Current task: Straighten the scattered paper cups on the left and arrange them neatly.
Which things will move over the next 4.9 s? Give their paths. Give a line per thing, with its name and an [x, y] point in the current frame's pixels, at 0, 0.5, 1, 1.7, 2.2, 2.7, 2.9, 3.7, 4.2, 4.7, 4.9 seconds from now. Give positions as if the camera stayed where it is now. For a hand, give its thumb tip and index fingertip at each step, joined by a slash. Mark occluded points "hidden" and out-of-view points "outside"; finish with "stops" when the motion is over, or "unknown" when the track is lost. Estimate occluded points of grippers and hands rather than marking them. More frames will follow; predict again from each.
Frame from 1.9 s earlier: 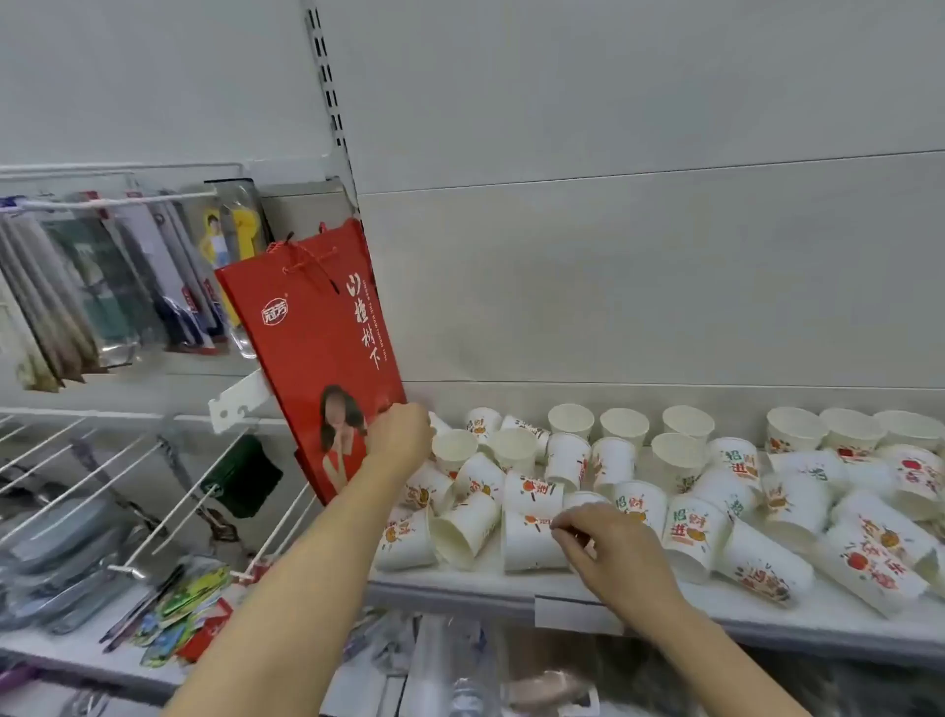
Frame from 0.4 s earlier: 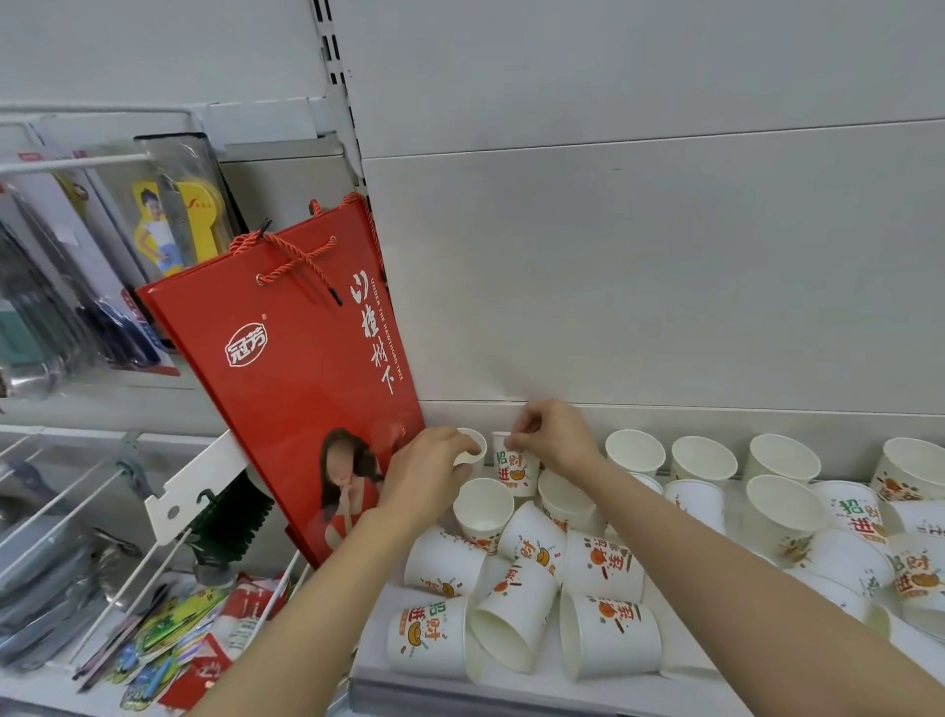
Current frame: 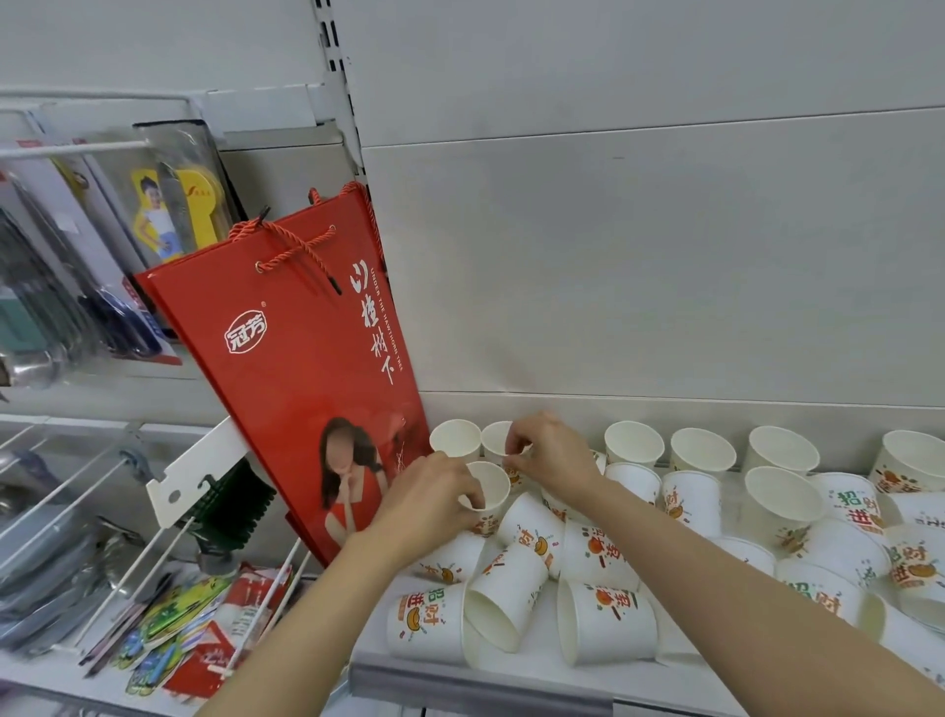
white printed paper cup: [565, 489] [562, 489] [546, 482] [540, 480] [549, 481] [558, 481] stops
white printed paper cup: [450, 559] [450, 559] [461, 532] [450, 531] [435, 511] stops
white printed paper cup: [430, 622] [430, 622] [430, 622] [430, 622] [441, 622] [425, 568] [421, 571] [407, 573] stops
white printed paper cup: [532, 531] [532, 531] [532, 531] [532, 531] [511, 536] [531, 530] [510, 524] [518, 531] stops
white printed paper cup: [605, 622] [605, 622] [605, 622] [605, 622] [605, 622] [605, 622] [605, 622] [586, 614] [582, 597] [562, 592] [570, 596]
left hand: [484, 507]/[485, 497] [478, 484]/[476, 455] [452, 508]/[432, 515] [486, 551]/[470, 498] [460, 653]/[478, 557] [451, 600]/[421, 586] [451, 606]/[429, 590] [500, 572]/[499, 567] [535, 645]/[527, 592] [498, 606]/[505, 588] [503, 586]/[505, 574]
right hand: [504, 458]/[512, 452] [552, 464]/[558, 464] [553, 502]/[557, 501] [546, 504]/[547, 486] [510, 538]/[493, 507] [520, 525]/[522, 517] [512, 540]/[523, 533] [584, 635]/[571, 618] [591, 641]/[584, 635] [565, 655]/[567, 650] [556, 661]/[560, 645]

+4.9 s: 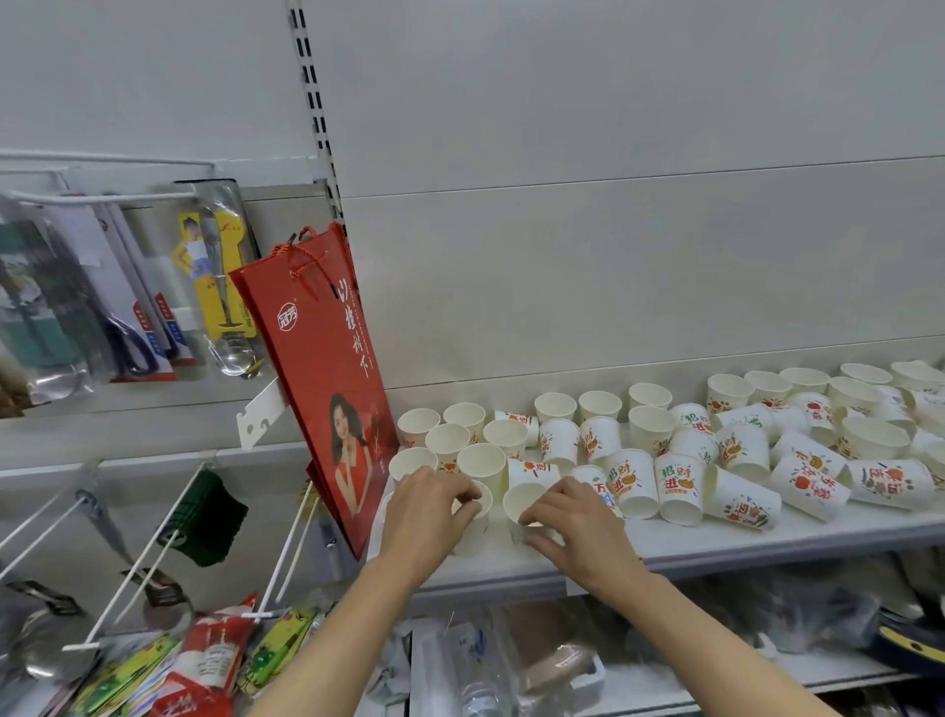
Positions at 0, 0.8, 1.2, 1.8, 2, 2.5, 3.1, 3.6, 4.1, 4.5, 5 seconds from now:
white printed paper cup: [526, 512] [548, 504] stops
white printed paper cup: [533, 473] [533, 473] [533, 473] [533, 473] [533, 473] [545, 483] [541, 477] [538, 473] [518, 453] stops
white printed paper cup: [558, 444] [558, 444] [558, 444] [558, 444] [558, 444] [558, 444] [560, 443] [594, 429] [616, 431] stops
left hand: [479, 495]/[479, 489] [497, 401]/[489, 400] [512, 402]/[499, 402] [524, 407]/[514, 404] [506, 406]/[502, 408] [530, 457]/[505, 445] [546, 468]/[516, 452] [522, 457]/[516, 439] [600, 466]/[582, 447] [592, 470]/[593, 469] [573, 480]/[573, 479]
right hand: [523, 538]/[524, 525] [606, 426]/[606, 420] [593, 416]/[590, 411] [577, 425]/[572, 422] [576, 422]/[572, 418] [568, 429]/[579, 425] [560, 429]/[571, 431] [581, 432]/[576, 433] [599, 436]/[593, 427] [640, 449]/[638, 439] [624, 456]/[633, 457]

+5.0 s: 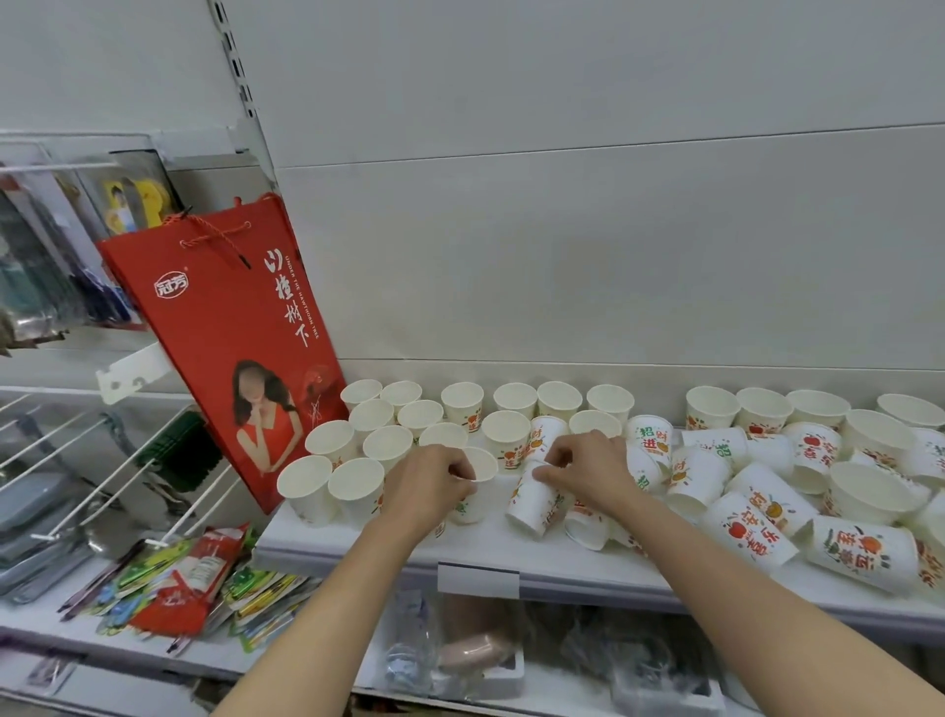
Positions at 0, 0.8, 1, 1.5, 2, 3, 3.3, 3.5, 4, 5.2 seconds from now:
white printed paper cup: [536, 498] [520, 510] [530, 511] stops
white printed paper cup: [588, 523] [588, 523] [588, 523] [588, 523] [586, 506] [596, 487] [581, 494] [580, 491] hidden [551, 495]
white printed paper cup: [644, 467] [644, 467] [644, 467] [644, 467] [644, 467] [625, 458] [610, 469] [609, 469] hidden hidden
white printed paper cup: [650, 439] [650, 439] [650, 439] [650, 439] [650, 439] [650, 439] [650, 439] [650, 439] [649, 447] [662, 416]
left hand: [469, 479]/[470, 478] [520, 424]/[531, 412] [543, 431]/[549, 410] [546, 433]/[550, 430] [597, 490]/[602, 462] [592, 504]/[584, 493] [581, 491]/[580, 486] [591, 512]/[583, 488] [643, 442]/[642, 422] [659, 424]/[655, 409]
right hand: [533, 464]/[546, 466] [507, 517]/[522, 507] [559, 476]/[569, 483] [598, 431]/[594, 424] [622, 438]/[625, 436] [630, 454]/[627, 449] [612, 464]/[608, 464] [604, 480]/[606, 475] [704, 472]/[706, 470] [712, 424]/[742, 432]

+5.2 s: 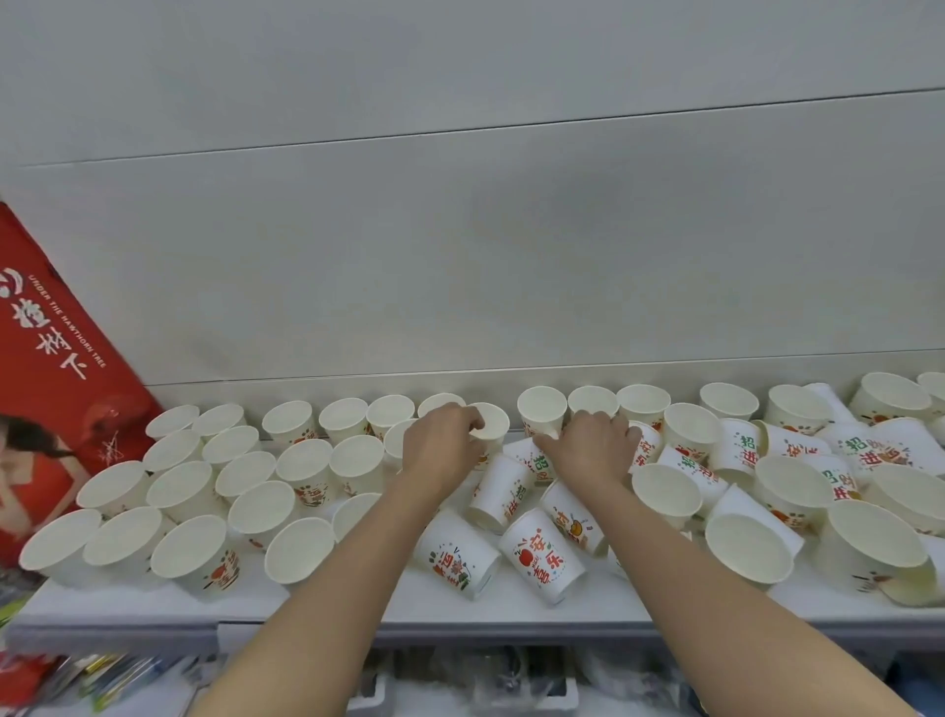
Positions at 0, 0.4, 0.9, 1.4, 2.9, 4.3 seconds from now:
white printed paper cup: [456, 553] [467, 564] [448, 529] hidden [432, 540] [432, 540]
white printed paper cup: [530, 457] [526, 461] [540, 451] [555, 383] [520, 454] [520, 454]
white printed paper cup: [501, 491] [501, 491] [501, 491] [501, 491] [498, 508] [467, 489]
white printed paper cup: [574, 514] [574, 514] [574, 514] [574, 514] [568, 517] [555, 495]
white printed paper cup: [542, 556] [542, 556] [542, 556] [542, 556] [542, 556] [535, 576]
left hand: [480, 437]/[481, 419] [465, 515]/[440, 498] [466, 527]/[459, 516] [567, 433]/[543, 364] [508, 483]/[494, 452] [536, 528]/[520, 510]
right hand: [540, 430]/[572, 436] [541, 439]/[559, 447] [557, 444]/[557, 449] [540, 424]/[550, 418] [558, 509]/[557, 473] [548, 517]/[573, 483]

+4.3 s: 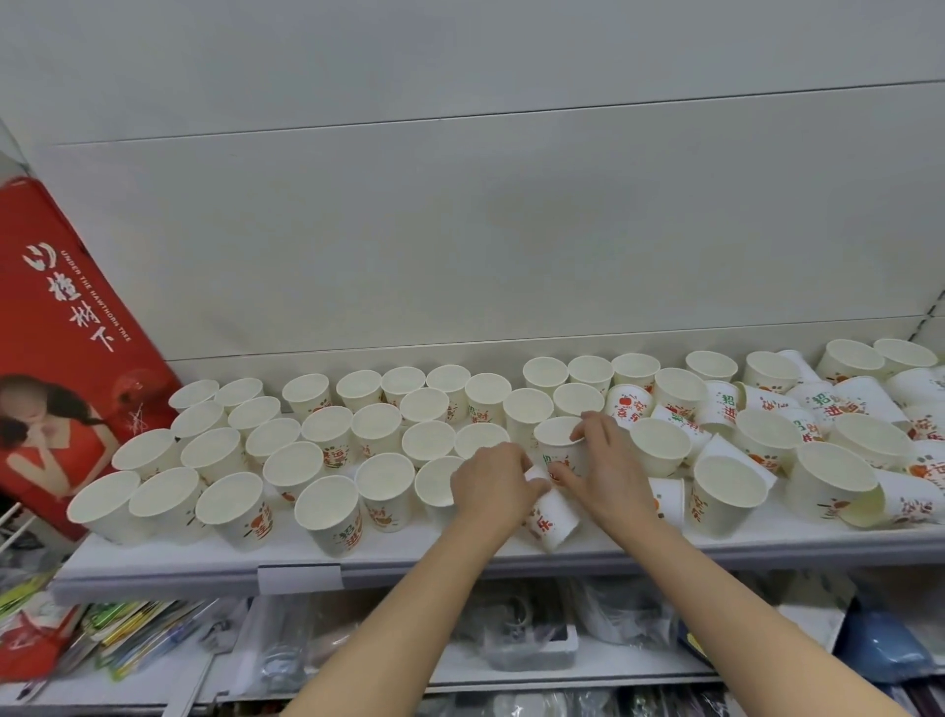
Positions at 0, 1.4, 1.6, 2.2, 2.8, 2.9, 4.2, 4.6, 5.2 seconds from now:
white printed paper cup: [546, 512] [512, 491] [512, 491] [512, 491] hidden hidden hidden hidden hidden
white printed paper cup: [666, 501] [671, 496] [637, 498] [615, 491] stops
white printed paper cup: [727, 494] [720, 488] [718, 490] [679, 492] [688, 496] stops
white printed paper cup: [628, 405] [628, 405] [628, 405] [628, 405] [633, 401] [635, 400] [674, 402] stops
white printed paper cup: [734, 458] [734, 458] [734, 458] [734, 458] [734, 458] [734, 458] [737, 471] [711, 465] [715, 451]
left hand: [546, 473]/[530, 459] [655, 510]/[658, 503] [629, 494]/[621, 487] [655, 415]/[650, 399] [627, 415]/[628, 379] [630, 409]/[629, 376] [665, 404]/[664, 408] [720, 465]/[702, 444] [722, 451]/[716, 432]
right hand: [554, 465]/[576, 435] [738, 513]/[743, 482] [732, 512]/[732, 492] [684, 507]/[681, 493] [700, 430]/[687, 402] [686, 423]/[674, 393] [715, 428]/[708, 404] [700, 476]/[697, 436] [710, 474]/[723, 461]

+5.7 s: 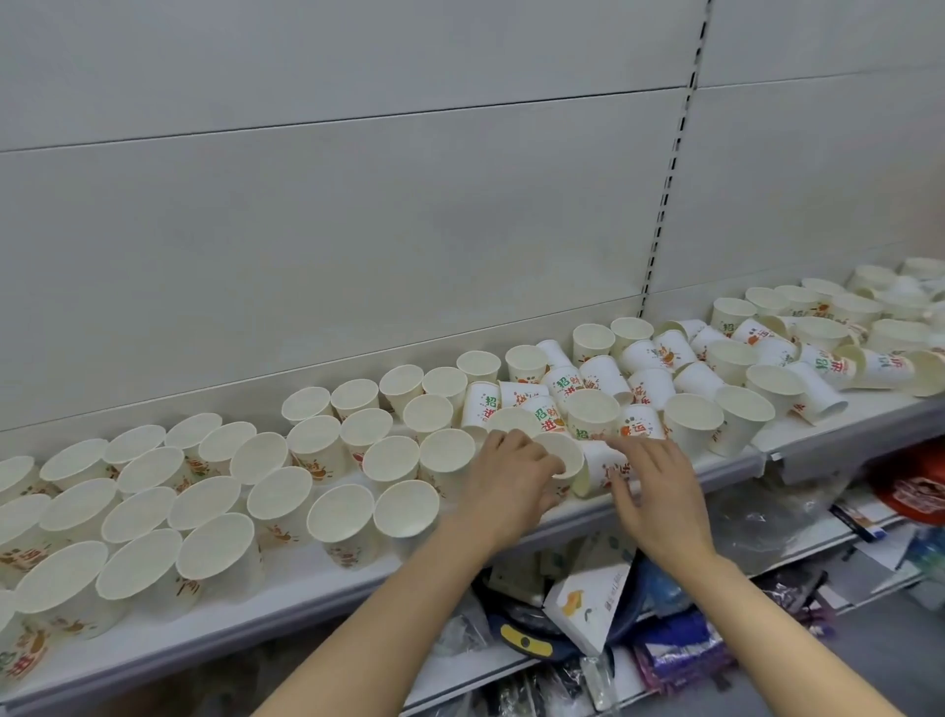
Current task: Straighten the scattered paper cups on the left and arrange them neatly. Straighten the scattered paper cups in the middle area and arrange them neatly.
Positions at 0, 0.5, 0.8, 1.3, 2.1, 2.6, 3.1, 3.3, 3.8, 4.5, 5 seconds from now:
white printed paper cup: [557, 461] [526, 468] [536, 462] [536, 462] [536, 462] [536, 462] [536, 462] [536, 462] [536, 462] hidden hidden
white printed paper cup: [602, 466] [602, 466] [602, 466] [602, 466] [602, 466] [602, 466] [602, 466] [602, 466] [580, 452] [568, 460] hidden
white printed paper cup: [523, 396] [523, 396] [523, 396] [521, 393] [519, 383] [526, 376] [522, 380] [522, 380] [522, 380] hidden hidden
white printed paper cup: [543, 415] [543, 415] [543, 415] [543, 415] [543, 415] [553, 429] [553, 420] [563, 417] [564, 412] hidden hidden
left hand: [559, 487]/[556, 464] [539, 469]/[522, 461] [489, 386]/[483, 377] [486, 403]/[484, 386] [503, 380]/[496, 378] [545, 413]/[531, 404] [547, 414]/[540, 412] [568, 406]/[556, 403] [603, 448]/[589, 454] [578, 365]/[563, 354] [569, 351]/[550, 334]
right hand: [616, 472]/[610, 442] [617, 444]/[603, 428] [591, 421]/[594, 425] [536, 382]/[517, 369] [530, 375]/[528, 374] [540, 382]/[534, 386] [588, 383]/[586, 385] [594, 423]/[597, 414] [607, 427]/[608, 421] [619, 394]/[619, 387] [619, 339]/[611, 333]

